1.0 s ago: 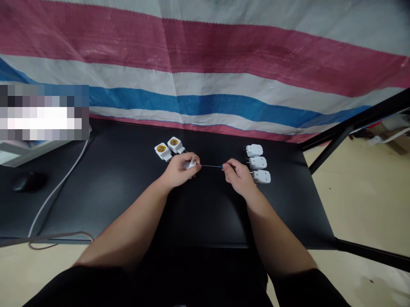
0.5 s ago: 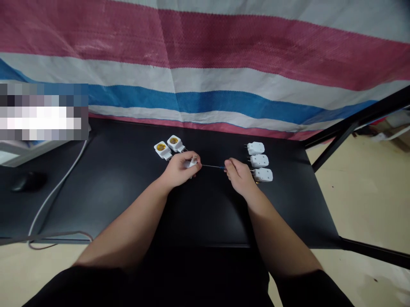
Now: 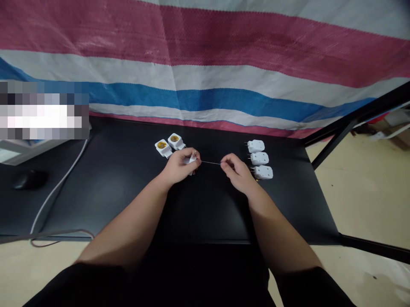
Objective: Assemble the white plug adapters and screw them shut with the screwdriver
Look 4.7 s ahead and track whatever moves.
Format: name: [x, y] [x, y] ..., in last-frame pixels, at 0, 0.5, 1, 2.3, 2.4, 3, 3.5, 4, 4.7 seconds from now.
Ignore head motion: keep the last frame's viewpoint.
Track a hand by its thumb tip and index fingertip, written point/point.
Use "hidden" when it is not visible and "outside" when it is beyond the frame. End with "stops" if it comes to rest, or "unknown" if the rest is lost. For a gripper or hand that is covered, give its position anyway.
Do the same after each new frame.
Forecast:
left hand: [203, 162]/[198, 161] [202, 160]/[199, 155] [192, 148]/[188, 149] [201, 155]/[196, 153] stops

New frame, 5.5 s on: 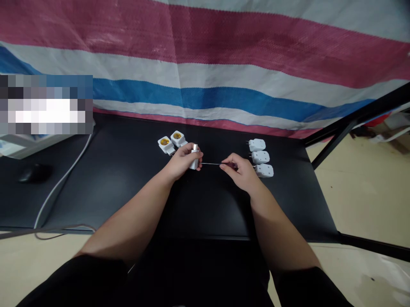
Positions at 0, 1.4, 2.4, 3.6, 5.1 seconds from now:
left hand: [204, 154]/[198, 153] [204, 153]/[199, 153] [205, 154]/[199, 154] [205, 153]/[199, 153] [199, 147]/[198, 152]

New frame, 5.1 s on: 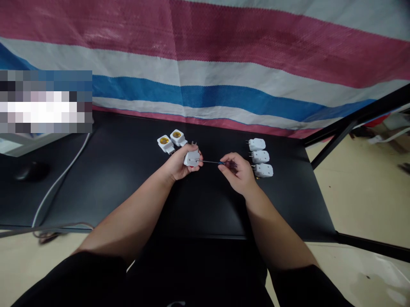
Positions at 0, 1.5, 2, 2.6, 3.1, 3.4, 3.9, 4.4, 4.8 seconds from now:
left hand: [199, 146]/[197, 151] [203, 151]/[194, 152] [204, 153]/[194, 154] [201, 151]/[192, 152] [200, 147]/[190, 149] [200, 147]/[191, 148] [199, 142]/[195, 148] [203, 148]/[192, 151] [200, 148]/[190, 151]
right hand: [218, 165]/[219, 163] [217, 161]/[222, 170] [219, 159]/[224, 170] [216, 164]/[221, 166] [216, 167]/[218, 166] [216, 163]/[220, 170] [216, 166]/[219, 165] stops

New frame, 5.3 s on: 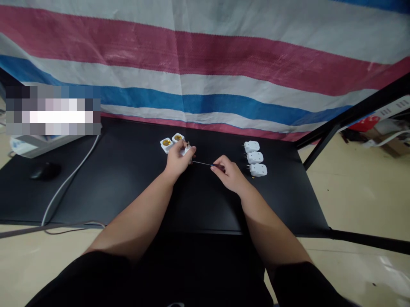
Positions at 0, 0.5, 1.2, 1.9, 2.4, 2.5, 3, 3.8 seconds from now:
small screwdriver: [210, 165] [211, 165] [208, 165] [209, 166] [205, 169] stops
white plug adapter: [187, 151] [188, 152] [188, 151] [188, 153] [187, 149] [187, 150] [189, 154] [150, 158]
left hand: [197, 148]/[188, 151] [198, 147]/[189, 151] [197, 146]/[188, 150] [198, 149]/[190, 153] [196, 147]/[188, 152] [196, 149]/[188, 153] [188, 146]/[188, 154] [155, 154]/[154, 152]
right hand: [210, 167]/[214, 168] [211, 169]/[215, 167] [210, 164]/[214, 172] [208, 163]/[214, 171] [203, 173]/[207, 174] [202, 172]/[208, 174] [200, 173]/[204, 175] [210, 171]/[205, 170]

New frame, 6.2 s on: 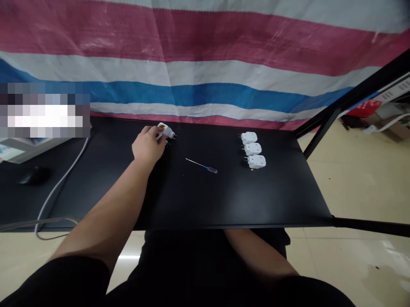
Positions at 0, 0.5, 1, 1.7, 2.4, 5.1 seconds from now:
white plug adapter: [256, 162] [256, 162] [256, 162] [206, 151] [198, 154] [197, 150]
left hand: [164, 136]/[164, 130] [165, 132]/[163, 124] [180, 136]/[178, 128] [208, 166]/[208, 149] [202, 164]/[204, 147] [199, 159]/[200, 140]

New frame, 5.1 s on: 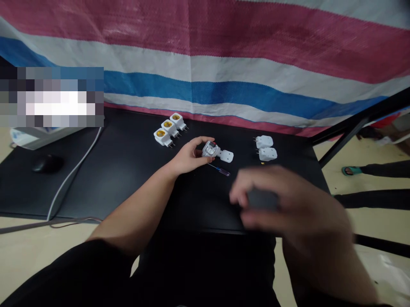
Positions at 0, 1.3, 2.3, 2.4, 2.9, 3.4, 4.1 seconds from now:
small brass piece: [265, 174] [265, 174] [265, 174] [265, 174] [263, 174] [240, 170] [211, 152]
right hand: [231, 191]/[233, 181] [218, 158]/[223, 154] [214, 156]/[221, 156] [214, 156]/[220, 155] [264, 176]/[262, 174] [242, 171]/[239, 174] [213, 153]/[210, 154]

